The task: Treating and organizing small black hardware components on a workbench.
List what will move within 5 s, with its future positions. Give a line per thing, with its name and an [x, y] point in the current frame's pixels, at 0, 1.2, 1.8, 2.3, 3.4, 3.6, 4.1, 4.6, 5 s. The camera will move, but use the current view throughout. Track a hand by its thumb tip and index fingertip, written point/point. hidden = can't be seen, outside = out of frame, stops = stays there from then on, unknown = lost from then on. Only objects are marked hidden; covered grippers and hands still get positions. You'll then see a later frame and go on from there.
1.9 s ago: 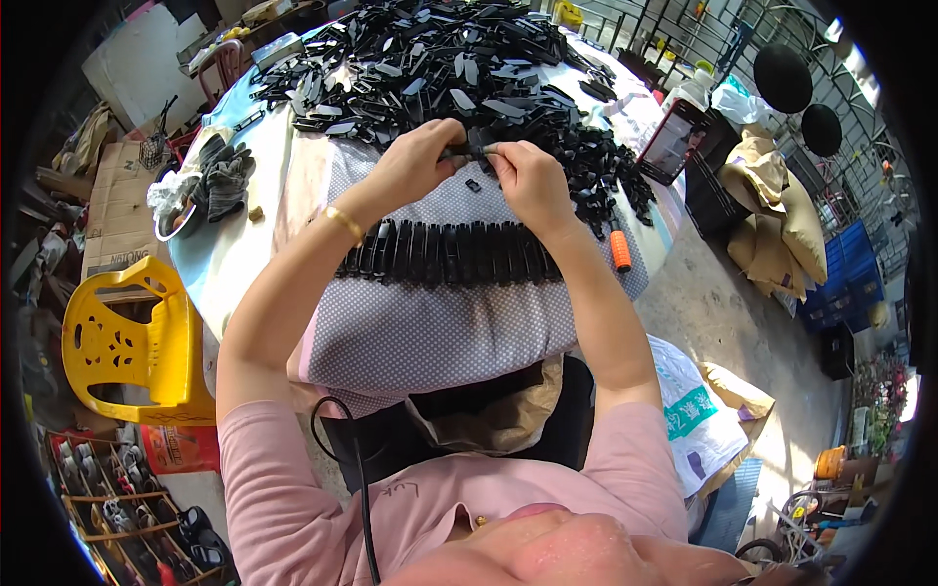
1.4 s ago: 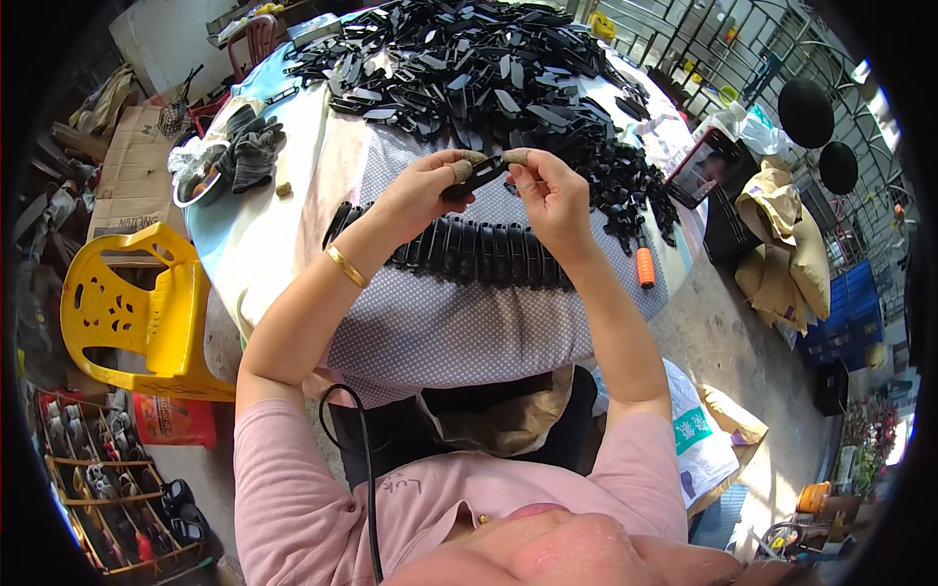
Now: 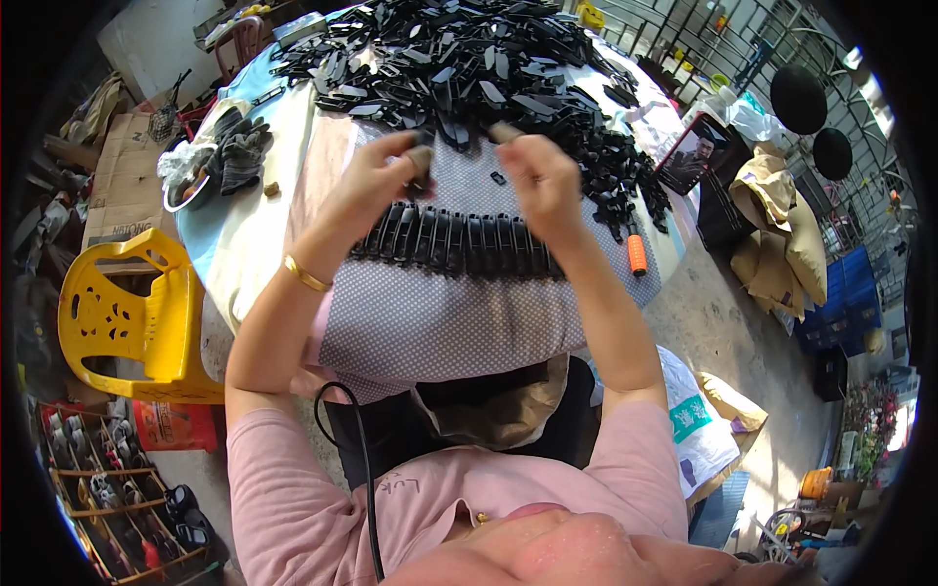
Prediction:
long black plastic clip: [421, 164] hidden hidden [310, 223] [310, 223] [310, 223] [310, 223] [310, 223] hidden
long black plastic clip: hidden [455, 133] [458, 126] [449, 177] [449, 186] [452, 170] [411, 173] [280, 221] [293, 223]
small black insert: [498, 179] [500, 173] [484, 148] [474, 160] hidden hidden hidden hidden hidden
left hand: [420, 153]/[428, 148] [431, 131]/[448, 119] [438, 120]/[444, 110] [446, 170]/[451, 144] [438, 183]/[454, 166] [442, 184]/[450, 166] [416, 171]/[422, 156] [287, 208]/[293, 201] [303, 214]/[307, 201]
right hand: [500, 159]/[500, 145] [494, 174]/[493, 162] [500, 165]/[499, 154] [486, 175]/[487, 163] [466, 193]/[468, 181] [457, 199]/[462, 185] [538, 140]/[536, 134] [535, 181]/[536, 171] [536, 185]/[540, 178]

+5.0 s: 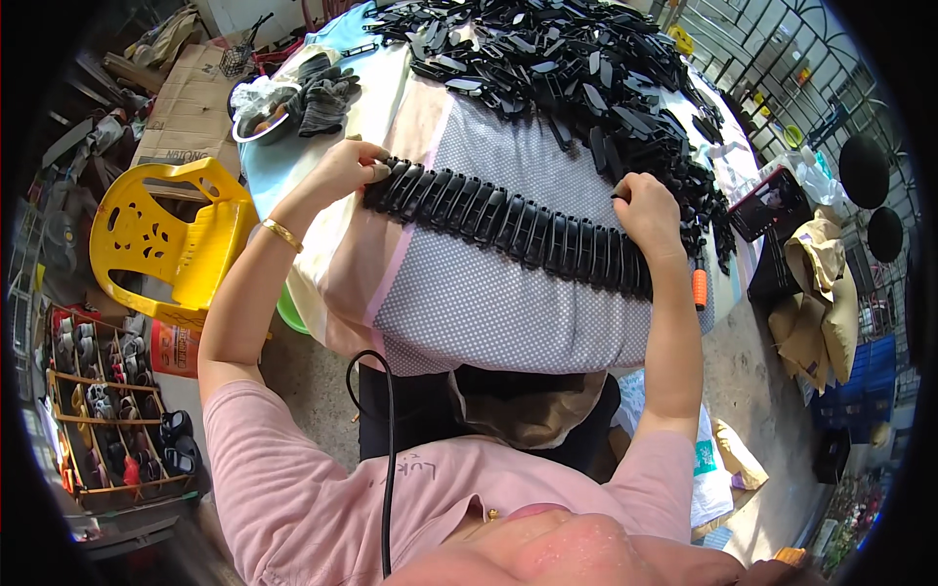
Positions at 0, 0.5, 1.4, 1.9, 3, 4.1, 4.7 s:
long black plastic clip: hidden hidden [554, 167] [575, 153] [581, 174] [368, 177] [371, 176]
small black insert: [616, 195] [615, 168] [555, 186] [571, 170] hidden hidden hidden
small black insert: hidden hidden hidden hidden hidden [613, 198] [604, 163]
left hand: [382, 173]/[387, 161] [492, 115]/[507, 103] [535, 133]/[546, 137] [535, 148]/[567, 150] [562, 181]/[572, 160] [365, 174]/[371, 167] [497, 97]/[501, 91]
right hand: [618, 199]/[622, 193] [621, 175]/[619, 162] [562, 192]/[564, 183] [578, 179]/[573, 171] [579, 183]/[581, 168] [617, 199]/[621, 195] [613, 172]/[611, 160]

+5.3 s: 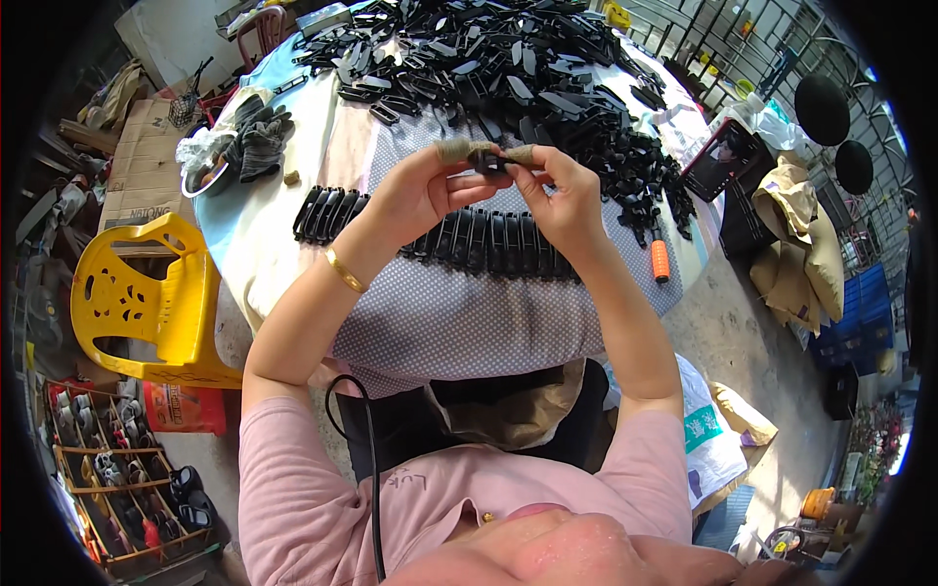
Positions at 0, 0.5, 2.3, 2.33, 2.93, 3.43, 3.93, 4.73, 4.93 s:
long black plastic clip: [488, 163] [491, 192] [293, 213] stops
long black plastic clip: hidden hidden hidden hidden hidden [487, 171] [506, 183] [487, 180] [499, 176]
small black insert: hidden hidden [546, 187] [544, 188] [542, 193] [499, 168] [514, 150] hidden hidden
left hand: [462, 146]/[489, 150] [485, 181]/[497, 168] [299, 197]/[304, 185] [298, 198]/[303, 188] [377, 122]/[392, 113] [498, 181]/[496, 158] [489, 177]/[504, 162] [483, 165]/[498, 148] [483, 165]/[498, 151]
right hand: [511, 170]/[511, 155] [509, 173]/[514, 162] [552, 183]/[547, 174] [552, 184]/[546, 174] [546, 195]/[544, 186] [511, 170]/[510, 160] [522, 162]/[523, 149] [496, 189]/[499, 166] [509, 188]/[511, 160]

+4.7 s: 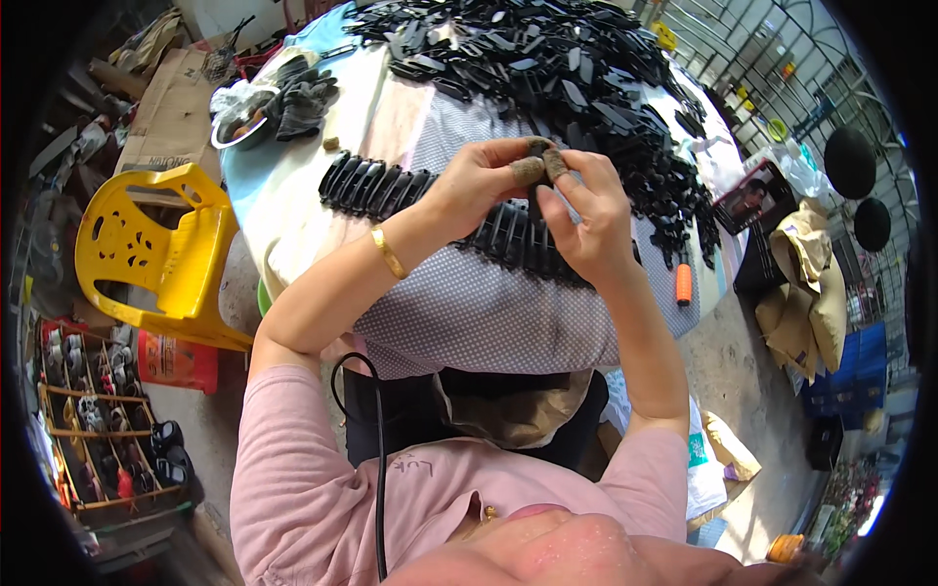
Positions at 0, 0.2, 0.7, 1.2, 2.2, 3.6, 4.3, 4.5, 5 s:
long black plastic clip: [538, 179] [550, 177] [641, 266] [648, 270] stops
long black plastic clip: hidden hidden [597, 158] [595, 163] [601, 203] [604, 225] [684, 248] [670, 268] [661, 274]
small black insert: hidden hidden hidden [652, 229] [626, 187] hidden hidden hidden hidden
left hand: [537, 163]/[550, 149] [536, 163]/[549, 151] [548, 230]/[559, 211] [568, 157]/[590, 148] [589, 179]/[605, 182] [597, 202]/[612, 196] [610, 220]/[616, 212] [604, 246]/[608, 231] [594, 254]/[599, 238]
right hand: [546, 189]/[552, 167] [557, 190]/[564, 163] [643, 260]/[651, 251] [656, 236]/[651, 230] [625, 204]/[637, 194] [617, 216]/[628, 207] [679, 256]/[692, 230] [668, 269]/[679, 247] [677, 265]/[694, 252]

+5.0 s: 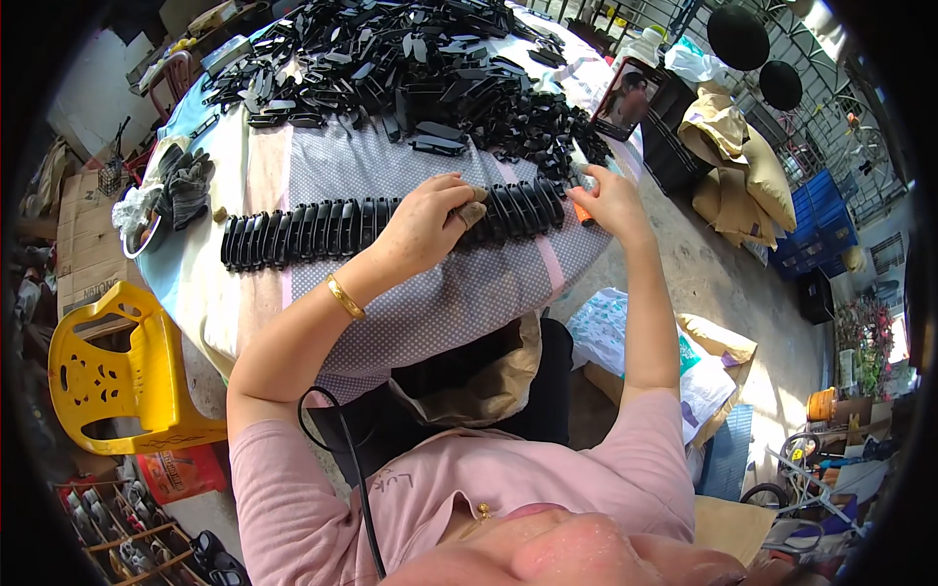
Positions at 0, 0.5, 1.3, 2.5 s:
orange-handled tool: [582, 207] [595, 201] [545, 168] [516, 175]
left hand: [474, 213]/[476, 197] [469, 195]/[470, 180] [582, 121]/[579, 130] [547, 117]/[545, 127]
right hand: [573, 191]/[587, 172] [601, 189]/[576, 174] [557, 114]/[541, 136] [519, 108]/[511, 131]

